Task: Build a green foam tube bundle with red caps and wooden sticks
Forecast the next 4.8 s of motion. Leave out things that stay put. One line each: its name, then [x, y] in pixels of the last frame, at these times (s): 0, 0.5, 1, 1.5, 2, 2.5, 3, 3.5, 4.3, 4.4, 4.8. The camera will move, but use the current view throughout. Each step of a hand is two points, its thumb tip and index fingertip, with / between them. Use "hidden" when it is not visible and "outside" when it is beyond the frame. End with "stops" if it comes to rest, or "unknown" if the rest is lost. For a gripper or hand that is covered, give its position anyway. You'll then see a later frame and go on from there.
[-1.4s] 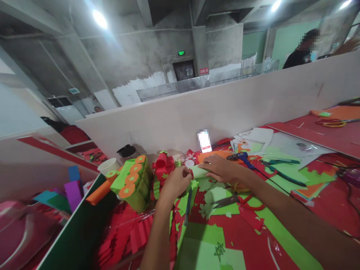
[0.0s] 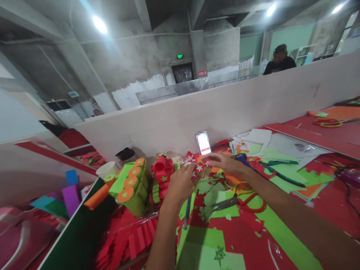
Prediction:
green foam tube bundle with red caps: [202, 175] [203, 175] [203, 176] [200, 171] [198, 169] [198, 170] [197, 170] [197, 169] [198, 171] [199, 171] [202, 172]
left hand: [199, 177]/[197, 166] [198, 179]/[198, 168] [199, 180]/[198, 167] [191, 176]/[191, 163] [190, 173]/[188, 162] [191, 174]/[189, 162] [191, 174]/[189, 163] [191, 173]/[189, 163] [192, 172]/[190, 164] [193, 173]/[191, 163] [190, 167]/[183, 155]
right hand: [208, 163]/[201, 160] [206, 164]/[203, 165] [208, 165]/[203, 164] [210, 158]/[204, 160] [214, 158]/[217, 159] [209, 164]/[204, 159] [209, 163]/[206, 161] [217, 150]/[213, 155] [217, 151]/[218, 158] [213, 167]/[210, 160] [211, 163]/[207, 161]

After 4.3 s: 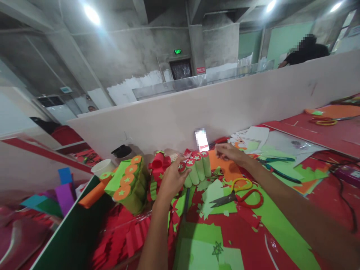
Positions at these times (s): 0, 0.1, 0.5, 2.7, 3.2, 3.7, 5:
green foam tube bundle with red caps: [197, 168] [198, 169] [201, 169] hidden [209, 177] [207, 174] [212, 176]
wooden stick: hidden hidden hidden hidden [170, 151] [181, 131] [211, 184]
wooden stick: hidden hidden hidden hidden [170, 151] [181, 131] [211, 184]
clear and red stick wrapper: hidden hidden hidden hidden [172, 150] [181, 131] [214, 183]
left hand: [191, 170]/[189, 161] [192, 170]/[189, 161] [188, 164]/[182, 153] unknown
right hand: [216, 149]/[217, 155] [212, 165]/[208, 158] [210, 160]/[205, 158] [178, 161]/[174, 158] [173, 148]/[173, 150] [196, 133]/[195, 137] [234, 172]/[231, 171]

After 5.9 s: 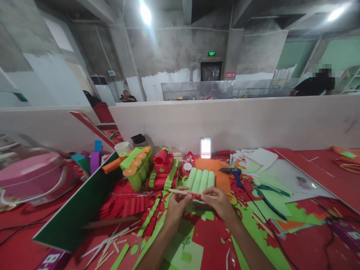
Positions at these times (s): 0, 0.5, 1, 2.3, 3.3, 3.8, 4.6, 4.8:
wooden stick: [188, 194] [173, 187] [179, 193] [178, 187] [193, 193] [202, 184] [214, 176] [213, 177]
wooden stick: [188, 194] [174, 187] [179, 192] [178, 188] [193, 198] [208, 198] hidden hidden
clear and red stick wrapper: [195, 195] [190, 186] [186, 195] [193, 189] [278, 155] hidden hidden hidden
left hand: [192, 196]/[190, 193] [175, 186]/[173, 185] [194, 197]/[191, 196] [165, 185]/[166, 185] [173, 186]/[171, 186] [189, 180]/[187, 180] unknown
right hand: [202, 197]/[202, 197] [212, 189]/[210, 190] [199, 199]/[198, 200] [216, 190]/[214, 192] [267, 181]/[275, 175] [213, 186]/[208, 183] [221, 178]/[223, 181] [219, 178]/[221, 181]

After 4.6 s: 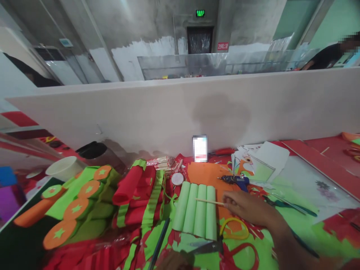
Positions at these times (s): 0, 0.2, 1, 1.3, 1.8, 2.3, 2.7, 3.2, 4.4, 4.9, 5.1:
dark blue pen: [160, 243] [160, 243] [160, 243] [160, 243] [160, 243] [160, 243] [163, 236] [158, 230] [192, 192] [204, 192] [203, 193]
right hand: [228, 205]/[231, 211] [225, 204]/[227, 208] [219, 202]/[221, 208] [217, 200]/[222, 208] [218, 203]/[220, 211] [220, 206]/[222, 215] [220, 206]/[223, 215] [220, 205]/[227, 214] [220, 202]/[223, 210] stops

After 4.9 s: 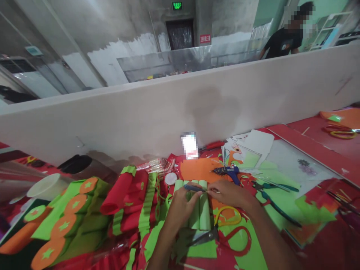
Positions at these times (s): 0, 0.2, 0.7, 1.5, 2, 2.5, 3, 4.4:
wooden stick: [208, 192] [208, 192] [207, 193] [207, 192] [208, 193] [208, 193] [208, 192] [207, 227]
dark blue pen: [194, 187] [194, 188] [184, 184] [194, 188] [196, 189] [195, 189] [195, 189] [180, 252]
left hand: [200, 192]/[202, 188] [200, 192]/[202, 188] [191, 187]/[192, 184] [201, 192]/[202, 189] [202, 192]/[203, 190] [202, 192]/[203, 190] [202, 193]/[203, 190] outside/[166, 265]
right hand: [210, 192]/[214, 199] [210, 193]/[213, 199] [210, 194]/[216, 201] [209, 193]/[214, 201] [210, 193]/[216, 201] [211, 194]/[215, 200] [211, 193]/[216, 201] [188, 233]/[190, 231]

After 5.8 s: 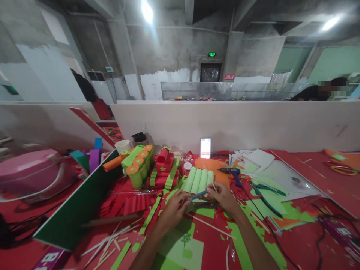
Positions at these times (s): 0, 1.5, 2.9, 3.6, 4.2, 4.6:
wooden stick: [216, 191] [207, 199] [202, 173] [199, 172] [201, 176] [203, 177]
dark blue pen: [198, 196] hidden [172, 201] [172, 201] hidden hidden
green-handled cutting pliers: [266, 194] [266, 194] [259, 189] [264, 178] [231, 180] [220, 178]
left hand: [190, 200]/[194, 198] [191, 203]/[200, 197] [201, 181]/[207, 169] [202, 179]/[205, 166] [205, 175]/[207, 163] [207, 176]/[210, 165]
right hand: [208, 189]/[207, 191] [208, 201]/[205, 202] [259, 194]/[261, 186] [262, 178]/[262, 178] [230, 178]/[225, 175] [221, 178]/[215, 175]

